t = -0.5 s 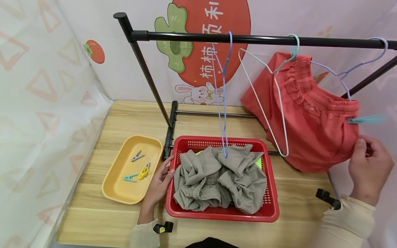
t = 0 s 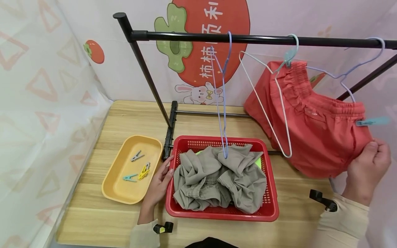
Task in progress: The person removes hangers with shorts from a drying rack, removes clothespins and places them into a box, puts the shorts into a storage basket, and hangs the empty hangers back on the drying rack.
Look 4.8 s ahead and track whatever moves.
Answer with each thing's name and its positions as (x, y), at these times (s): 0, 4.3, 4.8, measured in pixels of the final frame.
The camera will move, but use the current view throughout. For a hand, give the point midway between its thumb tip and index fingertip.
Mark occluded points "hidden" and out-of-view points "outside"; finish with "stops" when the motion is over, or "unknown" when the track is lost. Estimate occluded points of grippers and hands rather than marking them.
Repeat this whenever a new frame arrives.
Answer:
coral red shorts: (313, 127) hidden (250, 177)
lavender blue wire hanger: (340, 79) hidden (269, 174)
teal clothespin: (289, 57) hidden (207, 189)
light blue clothespin: (372, 122) hidden (329, 164)

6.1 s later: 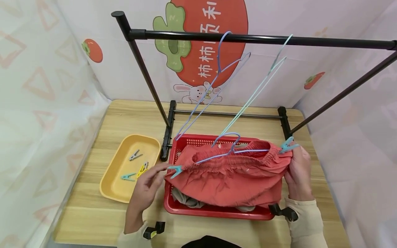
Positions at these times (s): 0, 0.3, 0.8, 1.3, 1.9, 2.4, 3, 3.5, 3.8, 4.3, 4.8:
lavender blue wire hanger: (231, 153) (230, 153) (225, 144) (227, 147) (229, 152) (228, 153) (230, 148) (231, 151) stops
teal clothespin: (176, 171) (176, 170) (172, 159) (174, 158) (176, 159) (176, 161) (179, 157) (179, 159) (178, 160) (173, 162) (146, 153)
light blue clothespin: (288, 145) (287, 146) (281, 147) (279, 153) (277, 161) (277, 164) (280, 159) stops
left hand: (166, 171) (172, 176) (168, 166) (169, 166) (171, 166) (171, 167) (175, 166) (176, 160) (176, 162) (166, 161) (139, 156)
right hand: (290, 143) (289, 144) (286, 150) (290, 150) (285, 157) (283, 162) (279, 169) stops

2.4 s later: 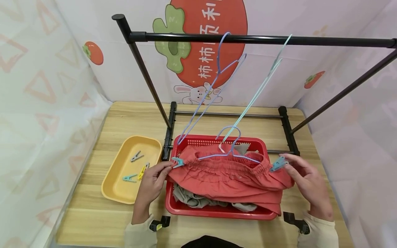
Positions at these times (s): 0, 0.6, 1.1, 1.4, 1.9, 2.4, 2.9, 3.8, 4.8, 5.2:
coral red shorts: (228, 179) (230, 178) (229, 179) (230, 179) (229, 179) (228, 180) (227, 179) (232, 178) (237, 183) (237, 183)
lavender blue wire hanger: (230, 154) (231, 149) (232, 152) (232, 152) (231, 153) (231, 153) (230, 153) (218, 148) stops
teal clothespin: (177, 163) (181, 159) (180, 160) (180, 162) (175, 164) (147, 155) (144, 167) stops
light blue clothespin: (278, 164) (281, 159) (282, 161) (282, 162) (281, 163) (281, 161) (280, 162) (276, 156) (277, 151) (274, 153)
left hand: (172, 168) (177, 168) (177, 162) (177, 164) (168, 162) (141, 158) (141, 166) (238, 180) (283, 152) (280, 151)
right hand: (284, 163) (281, 169) (282, 171) (282, 171) (282, 171) (282, 171) (282, 170) (279, 166) (278, 164) (277, 164)

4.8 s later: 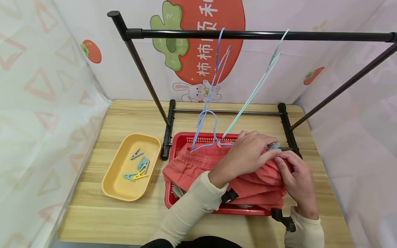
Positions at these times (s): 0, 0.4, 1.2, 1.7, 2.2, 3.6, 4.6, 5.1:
coral red shorts: (236, 179) (236, 179) (233, 178) (229, 176) (224, 175) (224, 176) (210, 175) (220, 179)
lavender blue wire hanger: (215, 143) (216, 143) (217, 142) (225, 144) (224, 147) (224, 155) (211, 155) (227, 154)
light blue clothespin: (274, 147) (272, 148) (262, 143) (208, 153) (139, 158) (147, 162) stops
left hand: (281, 148) (278, 147) (263, 139) (208, 155) (136, 158) (168, 168) (150, 163) (173, 162)
right hand: (276, 160) (275, 160) (276, 159) (280, 159) (279, 160) (280, 163) (263, 159) (271, 166)

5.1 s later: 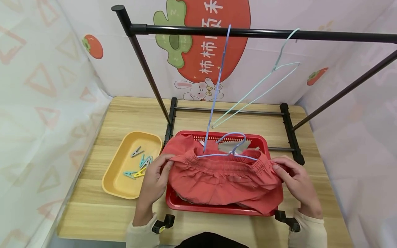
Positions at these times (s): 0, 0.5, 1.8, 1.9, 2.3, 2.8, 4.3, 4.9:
lavender blue wire hanger: (230, 154) (232, 153) (230, 154) (229, 151) (226, 154) (221, 152) (231, 153) (240, 152)
left hand: (175, 161) (175, 162) (176, 163) (175, 162) (184, 161) (181, 160) (179, 163) (163, 163)

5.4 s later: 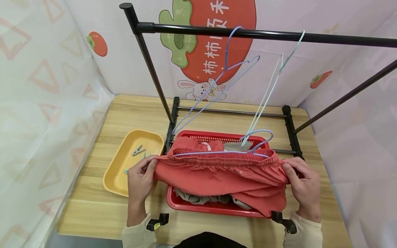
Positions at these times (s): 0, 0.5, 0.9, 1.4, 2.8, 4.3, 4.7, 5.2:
lavender blue wire hanger: (245, 152) (248, 149) (256, 141) (244, 146) (232, 152) (217, 147) (207, 145) (197, 141)
left hand: (157, 159) (159, 160) (160, 160) (179, 168) (172, 148) (194, 159) (186, 159) (175, 157)
right hand: (285, 164) (288, 161) (288, 158) (284, 160) (275, 167) (270, 168) (266, 169) (264, 170)

